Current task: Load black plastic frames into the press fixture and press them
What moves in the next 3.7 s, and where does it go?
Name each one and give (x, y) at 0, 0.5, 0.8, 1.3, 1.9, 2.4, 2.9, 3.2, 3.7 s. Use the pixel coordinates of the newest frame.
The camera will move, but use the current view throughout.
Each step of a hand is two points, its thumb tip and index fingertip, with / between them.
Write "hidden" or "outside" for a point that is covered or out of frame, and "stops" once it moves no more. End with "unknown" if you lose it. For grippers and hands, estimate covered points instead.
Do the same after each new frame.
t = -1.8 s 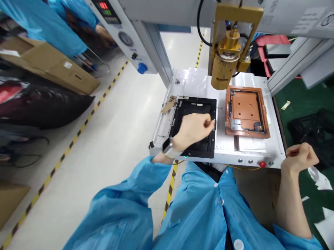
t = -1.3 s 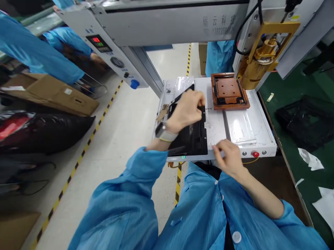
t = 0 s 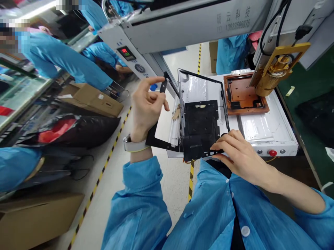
black plastic frame: (204, 117) (202, 124) (202, 124) (202, 123) (200, 123) (199, 126) (198, 123) stops
left hand: (171, 90)/(166, 81) (181, 93)/(176, 80) (179, 93)/(176, 80) (179, 93)/(174, 79) (176, 88)/(172, 76) (173, 88)/(170, 76) (173, 87)/(169, 75) (171, 87)/(168, 75) (170, 89)/(169, 75)
right hand: (214, 153)/(212, 151) (215, 160)/(210, 159) (215, 159)/(209, 159) (215, 158)/(210, 158) (214, 162)/(208, 162) (212, 168)/(204, 166) (213, 164)/(204, 164) (214, 162)/(205, 161) (211, 162)/(206, 160)

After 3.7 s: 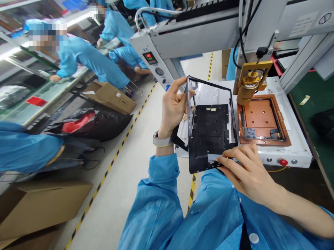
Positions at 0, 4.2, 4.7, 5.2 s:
black hinged fixture lid: (183, 118) (199, 108) (208, 123) (208, 123)
left hand: (190, 92)/(188, 79) (221, 153)/(222, 152) (232, 157)/(232, 154) (230, 156)/(233, 154)
right hand: (222, 164)/(219, 161) (224, 149)/(218, 143) (264, 150)/(260, 149) (263, 150)/(261, 148)

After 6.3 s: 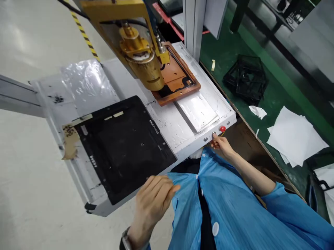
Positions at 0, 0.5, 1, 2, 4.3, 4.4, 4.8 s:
orange hinged fixture lid: (172, 75) (172, 75) (172, 75) (172, 75) (163, 65) (138, 52) (131, 44)
black plastic frame: (172, 76) (172, 76) (172, 76) (172, 76) (168, 60) (178, 59) (261, 47)
left hand: (178, 183)/(175, 191) (182, 176)/(184, 188) (188, 173)/(191, 185) (197, 171)/(194, 185) (155, 55)/(152, 29) (151, 53)/(153, 38) (142, 47)/(152, 48)
right hand: (213, 133)/(212, 143) (212, 133)/(212, 144) (214, 138)/(213, 145) (226, 134)/(227, 138) (178, 86)/(182, 82) (190, 90)/(191, 87) (241, 113)/(232, 115)

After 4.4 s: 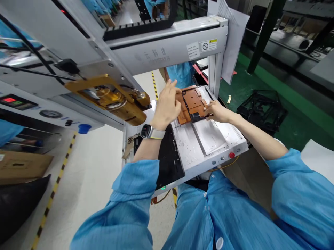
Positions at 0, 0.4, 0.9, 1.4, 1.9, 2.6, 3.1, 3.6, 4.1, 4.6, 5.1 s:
black hinged fixture lid: (163, 158) (163, 158) (163, 158) (163, 158) (163, 158) (163, 158) (163, 158) (163, 158) (163, 158) (163, 158) (150, 152)
orange hinged fixture lid: (175, 99) (173, 95) (172, 94) (171, 94) (175, 94) (180, 94) (162, 103) (164, 112) (194, 120) (204, 137) (204, 137)
black plastic frame: (195, 104) (226, 114) (224, 121) (287, 112) outside outside outside outside outside hidden hidden
black plastic frame: hidden hidden hidden hidden hidden (269, 87) (217, 103) (200, 123) (199, 130) (204, 137) (204, 137)
right hand: (204, 120)/(205, 118) (237, 145)/(229, 145) (242, 155)/(230, 158) (281, 130)/(280, 130) (310, 121)/(310, 119) (259, 120)/(254, 119) (236, 145)/(221, 147) (206, 136)/(202, 138) (213, 145)/(207, 146) (245, 151)/(240, 152) (191, 165)/(189, 169)

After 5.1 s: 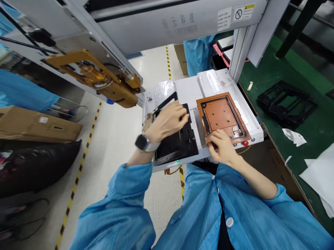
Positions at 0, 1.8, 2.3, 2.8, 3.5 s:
black hinged fixture lid: (170, 126) hidden hidden (151, 125) (160, 120)
black plastic frame: hidden (287, 101) (285, 90) (243, 97) (196, 120)
right hand: (206, 145)/(203, 148) (281, 118)/(277, 117) (264, 127)/(259, 124) (238, 141)/(232, 137) (213, 157)/(199, 157)

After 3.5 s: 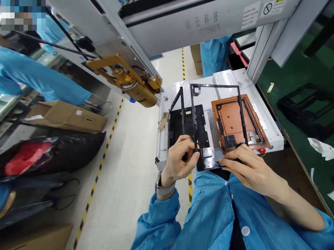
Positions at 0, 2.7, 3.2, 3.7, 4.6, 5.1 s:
black hinged fixture lid: (177, 122) hidden hidden (162, 122) (180, 122) (188, 132)
black plastic frame: (219, 126) outside outside stops
black plastic frame: hidden hidden (304, 106) (245, 105) (187, 132) (187, 132)
right hand: (230, 165)/(216, 164) (330, 157)/(327, 154) (297, 115)/(295, 115) (244, 140)/(240, 142) (206, 172)/(198, 170) (249, 156)/(247, 160)

